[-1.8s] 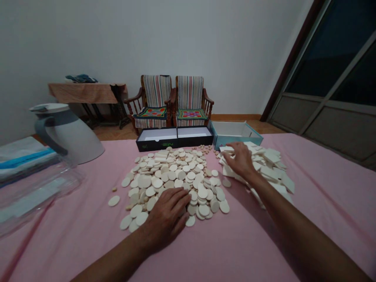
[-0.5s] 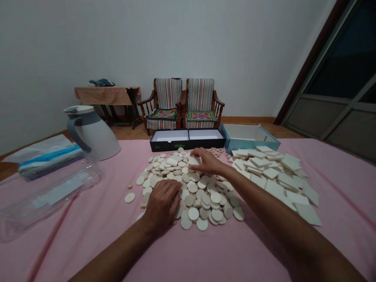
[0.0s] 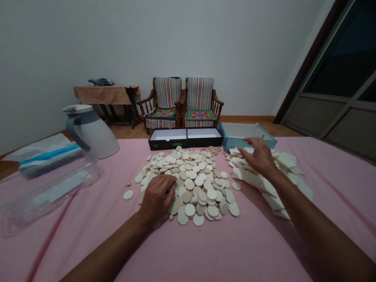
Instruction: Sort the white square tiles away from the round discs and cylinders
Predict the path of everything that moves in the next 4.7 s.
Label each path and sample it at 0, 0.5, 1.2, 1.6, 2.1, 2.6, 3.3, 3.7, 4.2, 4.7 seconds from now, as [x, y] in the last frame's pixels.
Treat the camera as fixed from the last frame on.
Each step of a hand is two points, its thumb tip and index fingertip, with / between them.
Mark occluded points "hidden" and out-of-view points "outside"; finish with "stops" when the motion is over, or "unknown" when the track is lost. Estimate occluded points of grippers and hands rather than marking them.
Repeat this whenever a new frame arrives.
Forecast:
white square tile: [175, 156] [172, 156] [202, 157] [227, 163] [227, 163] [227, 163] [227, 163] [227, 163] [234, 156] [241, 150]
white square tile: hidden hidden [172, 157] [172, 157] [175, 156] [176, 158] [216, 155] [244, 149] [244, 149] hidden
left hand: [172, 187]/[177, 182] [174, 158]/[172, 152] [202, 161]/[198, 150] [236, 150]/[232, 139] [177, 161]/[178, 153] [173, 165]/[171, 161] [214, 162]/[210, 154] [233, 151]/[231, 145] [189, 169]/[190, 165] [175, 180]/[177, 177]
right hand: [240, 149]/[243, 142] [231, 186]/[227, 183] [234, 183]/[229, 183] [234, 185]/[231, 185] [232, 186]/[228, 187] [231, 187]/[229, 187] [231, 188]/[229, 188] [232, 188]/[229, 187] [228, 163]/[221, 160] [243, 156]/[241, 144]

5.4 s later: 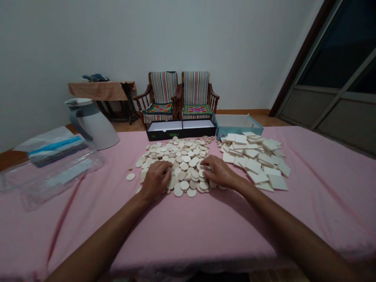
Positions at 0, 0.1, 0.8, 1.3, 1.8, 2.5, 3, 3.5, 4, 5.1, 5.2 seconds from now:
white square tile: hidden hidden [169, 146] [169, 146] [169, 144] [252, 129] [246, 132] stops
left hand: [170, 170]/[173, 167] [168, 169]/[171, 166] [162, 166]/[164, 163] [157, 165]/[160, 162] stops
right hand: [206, 171]/[201, 167] [202, 171]/[196, 165] [175, 161]/[172, 156] [172, 149]/[172, 150] [172, 147]/[171, 147] [257, 130]/[258, 129] [219, 142]/[216, 143] [212, 144]/[211, 146] [211, 139]/[210, 139] [227, 147]/[222, 144] [226, 149]/[221, 146]

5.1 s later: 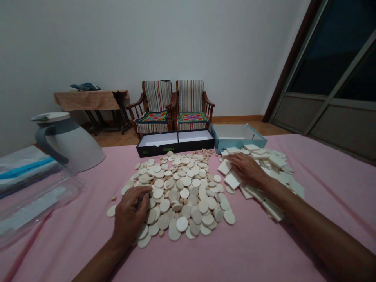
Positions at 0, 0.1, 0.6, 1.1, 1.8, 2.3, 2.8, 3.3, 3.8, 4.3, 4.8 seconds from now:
white square tile: [224, 168] [221, 169] [218, 171] [222, 181] [237, 159] [213, 165] [216, 167] [217, 164] [219, 165] [220, 163] [218, 160]
left hand: [148, 195]/[151, 191] [148, 196]/[151, 191] [148, 196]/[151, 191] [151, 195]/[154, 189] [223, 186]/[221, 186] [211, 191]/[211, 191] [213, 187]/[215, 186] [216, 175]/[216, 173] [217, 174]/[217, 173] [215, 171]/[218, 164] [216, 165]/[211, 156]
right hand: [231, 165]/[225, 161] [230, 167]/[224, 164] [222, 176]/[215, 169] [230, 191]/[218, 178] [236, 164]/[235, 156] [212, 168]/[219, 163] [228, 161]/[228, 158] [224, 167]/[223, 162] [228, 160]/[226, 158] [230, 163]/[229, 160] [223, 155]/[220, 154]

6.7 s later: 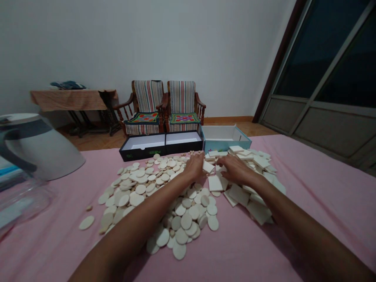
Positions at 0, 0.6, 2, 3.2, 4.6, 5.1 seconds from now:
left hand: [208, 175]/[206, 157] [216, 197]/[213, 184] [220, 193]/[218, 179] [212, 190]/[217, 190] [221, 201]/[221, 200] [232, 207]/[237, 198]
right hand: [225, 173]/[218, 167] [226, 188]/[224, 181] [228, 173]/[224, 167] [248, 206]/[229, 196] [250, 210]/[232, 195] [250, 188]/[240, 170]

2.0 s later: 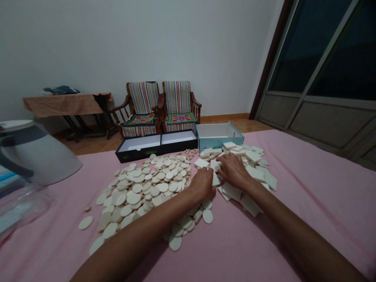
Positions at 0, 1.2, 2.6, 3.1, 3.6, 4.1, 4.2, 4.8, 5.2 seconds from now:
left hand: [214, 188]/[213, 175] [206, 185]/[211, 186] [214, 195]/[215, 195] [225, 201]/[230, 192] [232, 204]/[229, 191] [216, 191]/[213, 185] [203, 192]/[202, 188] [147, 220]/[154, 214] [140, 218]/[146, 214]
right hand: [221, 169]/[217, 163] [239, 199]/[222, 190] [241, 202]/[225, 189] [240, 182]/[232, 165] [242, 182]/[236, 166] [236, 197]/[225, 183] [235, 196]/[223, 180] [207, 181]/[205, 183] [197, 172]/[191, 171]

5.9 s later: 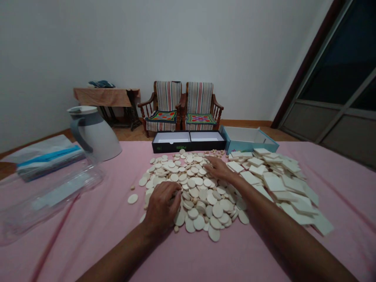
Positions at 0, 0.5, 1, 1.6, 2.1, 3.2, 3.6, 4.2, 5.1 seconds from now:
left hand: [179, 192]/[182, 191] [174, 188]/[177, 185] [165, 169]/[170, 160] [173, 172]/[175, 162] [162, 168]/[162, 165] [222, 162]/[219, 160] [161, 177]/[160, 174] [168, 180]/[169, 177] [161, 180]/[157, 175]
right hand: [205, 166]/[204, 158] [211, 185]/[202, 178] [222, 194]/[217, 186] [224, 196]/[218, 186] stops

